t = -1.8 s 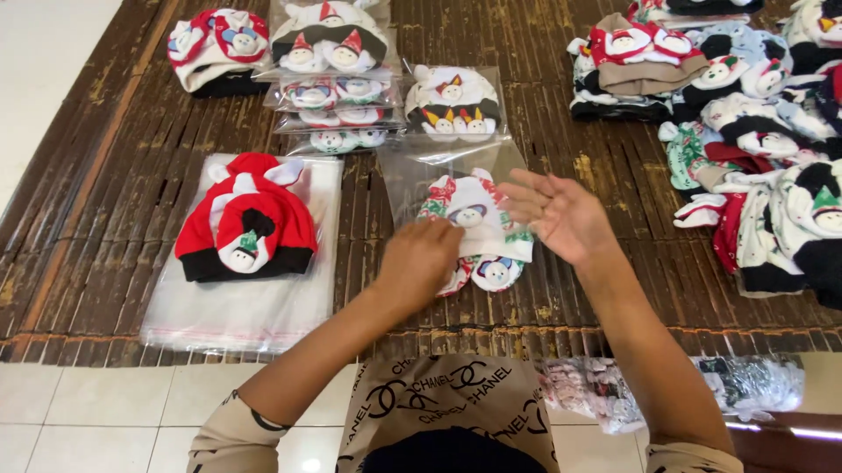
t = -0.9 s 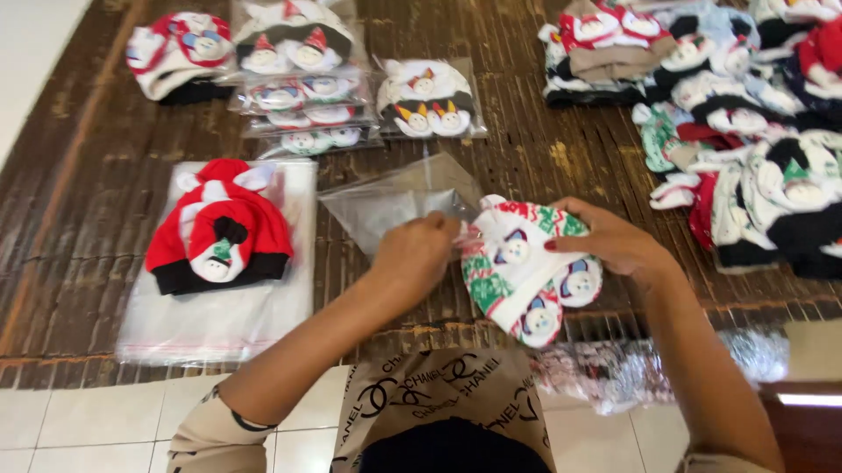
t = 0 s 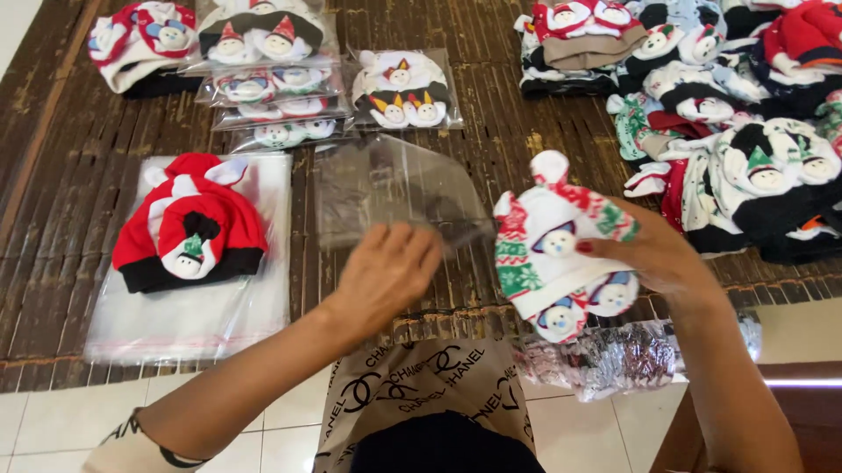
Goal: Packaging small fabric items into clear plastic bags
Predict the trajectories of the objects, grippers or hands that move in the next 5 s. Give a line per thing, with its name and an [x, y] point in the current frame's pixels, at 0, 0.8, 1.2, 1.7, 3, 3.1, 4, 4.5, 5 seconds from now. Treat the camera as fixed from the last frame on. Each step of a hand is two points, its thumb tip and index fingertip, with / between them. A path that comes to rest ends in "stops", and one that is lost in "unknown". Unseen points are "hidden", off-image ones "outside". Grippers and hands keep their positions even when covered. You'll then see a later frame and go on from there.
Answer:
white hat and booties set with red-green pattern: [563, 252] [486, 264] [478, 270] [468, 271] [453, 233] [458, 235] [445, 254] [443, 240] [424, 207]
clear plastic bag: [397, 193] [375, 195] [380, 180] [405, 183] [416, 197] [420, 196] [423, 215] stops
left hand: [405, 251]/[425, 234] [440, 231]/[446, 228] [429, 211]/[442, 191] [456, 229]/[468, 202] [460, 305]/[484, 261] [478, 312]/[475, 242] [451, 311]/[466, 262] [463, 294]/[472, 268] [477, 277]/[479, 253]
right hand: [592, 254]/[578, 209] [503, 258]/[502, 226] [511, 263]/[489, 242] [487, 255]/[479, 234] [513, 258]/[511, 217] [503, 288]/[505, 207] [525, 272]/[512, 261] [446, 345]/[457, 299] [450, 293]/[437, 232]

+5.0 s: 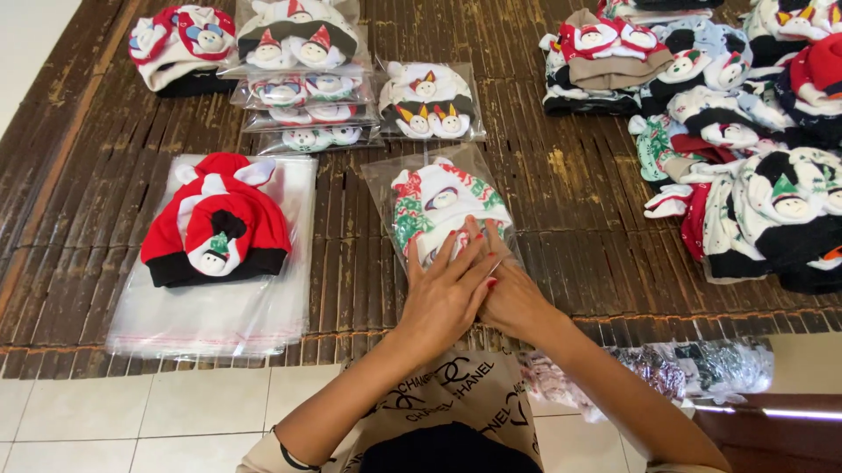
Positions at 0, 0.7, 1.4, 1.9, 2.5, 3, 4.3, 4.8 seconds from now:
white hat and booties set with red-green pattern: [445, 210] [443, 201] [452, 189] [447, 209] [486, 166] [434, 77] [427, 73] [427, 73]
clear plastic bag: [441, 217] [449, 222] [454, 193] [450, 210] [486, 168] [434, 79] [428, 74] [428, 74]
red and white hat with tan brim: [610, 60] [610, 60] [610, 60] [610, 60] [610, 60] [610, 60] [544, 141] [444, 229]
red snowman bootie: [589, 38] [589, 38] [589, 38] [589, 38] [589, 38] [589, 38] hidden [410, 221]
left hand: [493, 281]/[496, 258] [399, 275]/[374, 242] [389, 236]/[382, 199] [387, 252]/[358, 229] [423, 211]/[415, 177] [405, 99]/[406, 100] [453, 150]/[480, 182] [425, 217]/[416, 187]
right hand: [464, 296]/[455, 235] [552, 227]/[547, 240] [534, 210]/[529, 208] [526, 227]/[521, 231] [534, 207]/[548, 177] [476, 105]/[485, 89] [546, 153]/[551, 152] [553, 135]/[565, 132]

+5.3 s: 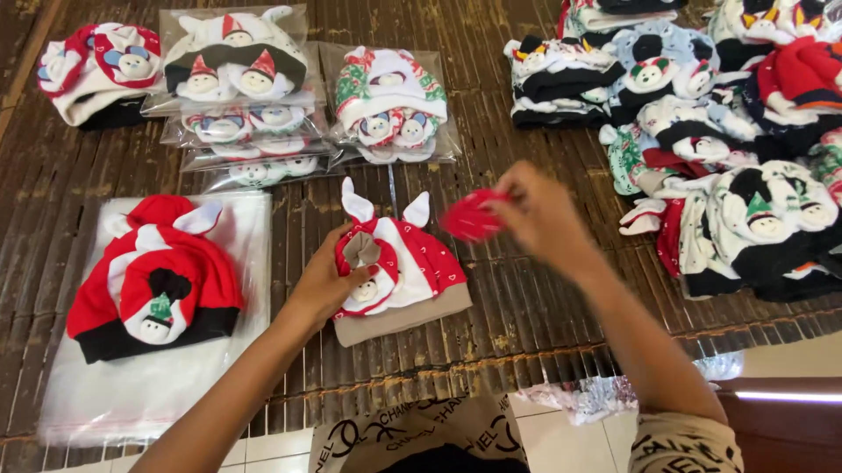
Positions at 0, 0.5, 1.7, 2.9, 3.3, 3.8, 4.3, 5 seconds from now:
red and white hat with tan brim: [401, 276] [397, 283] [411, 282] [409, 284] [398, 307] [395, 283] [394, 290] [387, 292]
red snowman bootie: [362, 272] [357, 274] [369, 279] [377, 300] [390, 309] [469, 278] [405, 320] [387, 348]
red snowman bootie: [476, 214] [408, 248] [408, 248] [454, 338] [438, 428] stops
stack of white hats with black brims: [559, 84] [551, 79] [615, 244] stops
left hand: [382, 273]/[362, 226] [374, 277]/[353, 230] [389, 337]/[391, 304] [374, 285]/[388, 259] [391, 280]/[399, 274] [376, 331]/[373, 323] [378, 320]/[382, 311] [361, 353]/[375, 341]
right hand: [487, 207]/[494, 195] [554, 106]/[554, 106] [520, 307]/[520, 300] [463, 350]/[463, 334] [395, 328]/[379, 319] [487, 285]/[481, 268] [400, 334]/[401, 327] [398, 367]/[389, 352]

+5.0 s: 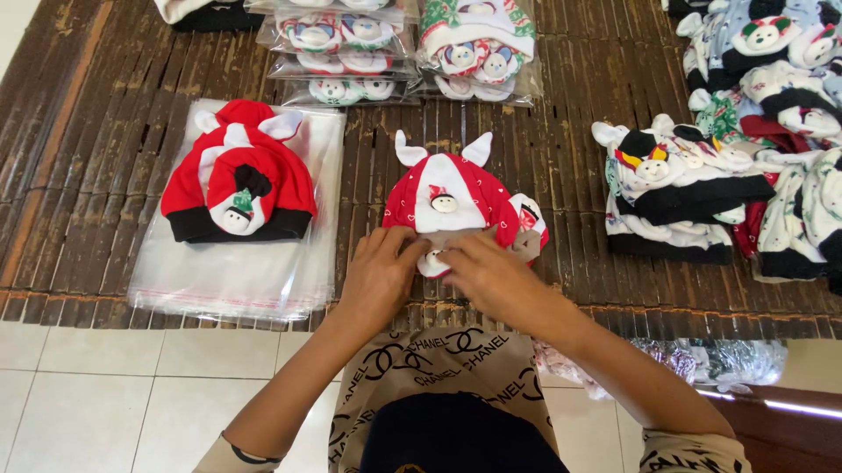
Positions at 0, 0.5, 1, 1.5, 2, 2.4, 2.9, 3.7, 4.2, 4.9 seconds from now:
red snowman bootie: [526, 229] [526, 229] [526, 229] [526, 229] [526, 229] [552, 230] [543, 219] [566, 259] [493, 252] [504, 254]
left hand: [413, 255]/[428, 246] [411, 250]/[425, 242] [406, 263]/[422, 238] [414, 259]/[424, 240] [404, 265]/[421, 253] [434, 269]/[443, 259] [529, 263]/[483, 174] [471, 235]/[481, 220] [468, 214]/[469, 211] [474, 232]/[484, 227]
right hand: [446, 271]/[439, 257] [427, 288]/[435, 289] [430, 293]/[421, 278] [439, 260]/[448, 254] [455, 256]/[444, 248] [538, 267]/[529, 229] [521, 251]/[516, 220] [572, 247]/[568, 243] [484, 253]/[473, 245] [533, 250]/[517, 242]

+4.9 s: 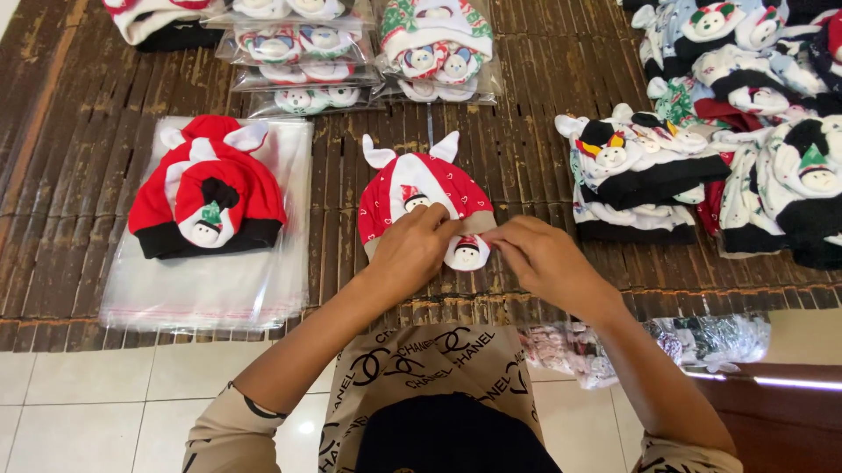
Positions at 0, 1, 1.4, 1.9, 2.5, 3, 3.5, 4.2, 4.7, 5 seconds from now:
clear plastic bag: hidden hidden hidden hidden hidden [225, 229] [226, 229] [233, 227] [400, 188] [404, 177]
left hand: [447, 232]/[457, 226] [439, 244]/[460, 218] [430, 257]/[443, 250] [392, 277]/[395, 265] [286, 261]/[281, 255] [260, 242]/[261, 242] [270, 238]/[269, 240] [276, 251]/[287, 216] [342, 233]/[314, 190] [413, 229]/[410, 225]
right hand: [504, 245]/[488, 238] [479, 237]/[476, 236] [474, 228]/[472, 225] [475, 240]/[464, 234] [471, 245]/[464, 237] [301, 223]/[303, 235] [285, 221]/[290, 233] [314, 214]/[312, 221] [441, 96]/[443, 118] [490, 133]/[470, 160]

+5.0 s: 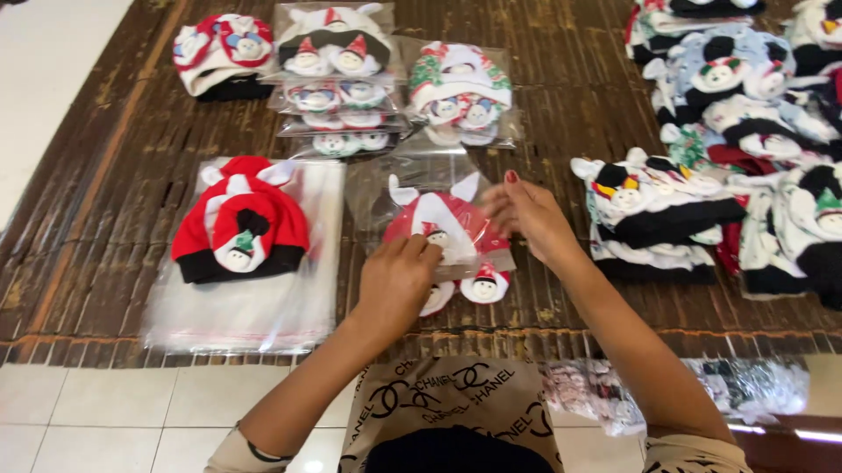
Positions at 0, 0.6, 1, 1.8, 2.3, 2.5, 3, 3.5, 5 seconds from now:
red and white hat with tan brim: [442, 236] [464, 230] [519, 251] [522, 251] [531, 249] [585, 239] [580, 243] [504, 281] [494, 262]
red snowman bootie: [435, 294] [439, 284] [528, 303] [531, 301] [549, 296] [602, 297] [598, 321] [541, 341] [509, 318]
red snowman bootie: [484, 284] [502, 262] [576, 276] hidden hidden hidden hidden hidden hidden
clear plastic bag: [428, 213] [420, 208] [428, 194] [444, 189] [414, 204] [443, 200] [424, 218] [416, 205] [436, 219]
left hand: [435, 261]/[432, 257] [411, 231]/[413, 228] [471, 230]/[467, 215] [471, 211]/[483, 189] [450, 229]/[449, 225] [486, 236]/[498, 226] [495, 259]/[505, 256] [466, 225]/[479, 215] [494, 272]/[487, 218]
right hand: [508, 173]/[489, 196] [501, 222]/[503, 205] [553, 238]/[555, 207] [511, 300]/[507, 261] [549, 279]/[539, 253] [602, 275]/[604, 248] [600, 287]/[600, 264] [536, 312]/[518, 297] [508, 291]/[493, 259]

